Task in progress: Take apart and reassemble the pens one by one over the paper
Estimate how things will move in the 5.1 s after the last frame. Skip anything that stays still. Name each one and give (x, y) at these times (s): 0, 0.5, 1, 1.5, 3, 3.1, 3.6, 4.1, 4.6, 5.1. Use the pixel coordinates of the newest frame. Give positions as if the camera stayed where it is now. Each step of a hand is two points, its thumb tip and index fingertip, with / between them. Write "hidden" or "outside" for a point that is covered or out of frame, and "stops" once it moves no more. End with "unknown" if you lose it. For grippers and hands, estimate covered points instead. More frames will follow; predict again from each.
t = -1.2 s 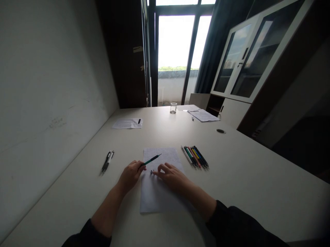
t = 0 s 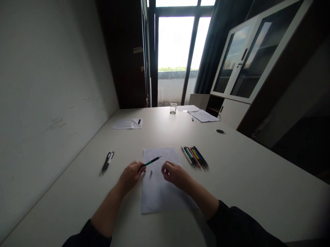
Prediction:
silver cone tip of green pen: (151, 173) (151, 173) (151, 173) (151, 173) (154, 175) (155, 170) (166, 159) (165, 161) (164, 162) (164, 163)
right hand: (164, 172)/(162, 173) (174, 156)/(172, 158) (172, 157)/(171, 159) (170, 160)/(168, 161) (157, 176)/(152, 179) (158, 171)/(154, 173) (167, 160)/(166, 159) (166, 161)/(165, 160) (166, 162)/(164, 162) (165, 164)/(164, 163)

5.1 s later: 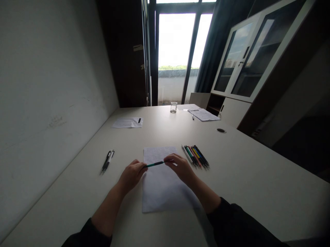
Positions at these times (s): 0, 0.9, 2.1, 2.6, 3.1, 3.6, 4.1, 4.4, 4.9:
right hand: (166, 162)/(165, 161) (166, 162)/(166, 163) (166, 163)/(165, 165) (165, 165)/(164, 160) (166, 164)/(167, 171) (166, 164)/(167, 169) (165, 165)/(165, 167) (165, 167)/(167, 173) (164, 171)/(163, 171)

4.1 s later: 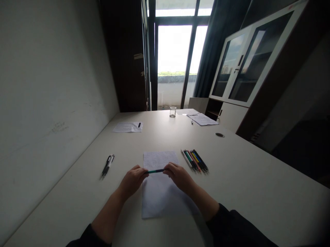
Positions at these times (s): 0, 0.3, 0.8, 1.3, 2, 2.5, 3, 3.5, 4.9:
green pen with black grip: (155, 172) (155, 173) (156, 173) (169, 167) (178, 157) (176, 158) (177, 157) (176, 158) (185, 151)
left hand: (147, 174)/(150, 173) (147, 175)/(150, 173) (148, 175)/(150, 172) (150, 173)/(149, 163) (162, 174)/(168, 172) stops
right hand: (164, 170)/(164, 172) (164, 172)/(166, 178) (163, 175)/(162, 176) (171, 170)/(170, 173) (167, 157)/(169, 162) (167, 158)/(170, 163) (167, 157)/(171, 163) (167, 158)/(171, 163) (180, 147)/(185, 140)

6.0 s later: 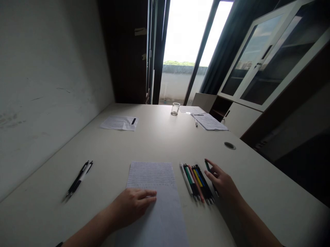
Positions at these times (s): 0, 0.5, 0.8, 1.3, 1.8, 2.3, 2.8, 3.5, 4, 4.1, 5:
green pen with black grip: (211, 176) (207, 180) stops
black retractable pen: (77, 179) (77, 179) (77, 179) (77, 179) (77, 179) (76, 178) (104, 176) (127, 185) (132, 189) (134, 192) (144, 203)
left hand: (145, 204)/(157, 202) (145, 204)/(157, 201) (145, 204)/(157, 202) (127, 186)/(135, 183) (80, 175)/(77, 177) (81, 174)/(75, 177) (102, 174)/(92, 156) (124, 184)/(116, 165) (129, 188)/(116, 168) (131, 192)/(120, 173) (139, 207)/(141, 208)
right hand: (206, 170)/(207, 160) (203, 173)/(201, 164) (204, 170)/(203, 165) (207, 169)/(205, 166) (209, 170)/(206, 167) (209, 169)/(206, 166) (206, 170)/(203, 165) (203, 172)/(199, 166) (175, 189)/(168, 188) (160, 202)/(154, 200) (163, 201)/(164, 208)

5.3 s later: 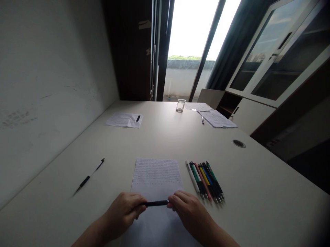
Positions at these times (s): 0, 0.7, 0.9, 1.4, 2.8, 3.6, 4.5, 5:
black retractable pen: (150, 204) (152, 206) (151, 206) (151, 207) (151, 206) (150, 205) (137, 193) (124, 183)
silver cone tip of black pen: (169, 202) (166, 205) (165, 205) (165, 205) (165, 204) (166, 204) (165, 198) (153, 196)
left hand: (146, 207)/(147, 216) (148, 209)/(159, 199) (148, 209)/(158, 201) (147, 209)/(158, 202) (148, 209)/(157, 201) (147, 207)/(156, 199) (134, 197)/(152, 188) (127, 185)/(137, 174)
right hand: (169, 200)/(170, 209) (166, 207)/(164, 208) (166, 206)/(165, 208) (167, 208)/(165, 206) (166, 205)/(166, 209) (165, 208)/(165, 206) (168, 200)/(163, 198) (159, 199)/(153, 196)

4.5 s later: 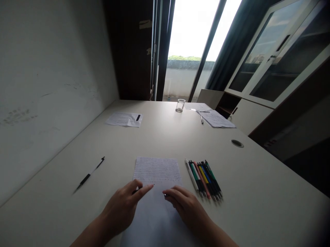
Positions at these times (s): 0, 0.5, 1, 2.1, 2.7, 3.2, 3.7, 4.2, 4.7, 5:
black retractable pen: (138, 190) (128, 179) (127, 181) (129, 178) (138, 188) (132, 185) (131, 184) (131, 179) stops
silver cone tip of black pen: (165, 195) (153, 193) hidden (143, 195) stops
small pen spring: hidden hidden hidden hidden hidden (152, 179) (153, 177) (154, 189) (149, 195) (149, 194)
left hand: (135, 194)/(152, 185) (128, 182)/(138, 172) (127, 182)/(137, 171) (127, 184)/(136, 170) (133, 190)/(143, 186) (128, 191)/(145, 182) (127, 190)/(144, 180) (127, 185)/(141, 174) stops
right hand: (168, 197)/(163, 195) (159, 197)/(153, 194) (148, 199)/(146, 202) (149, 190)/(147, 188) (151, 187)/(149, 187) (155, 179)/(155, 182) (157, 178)/(158, 180) (158, 193)/(157, 196) (154, 200)/(154, 205) (153, 200)/(154, 204)

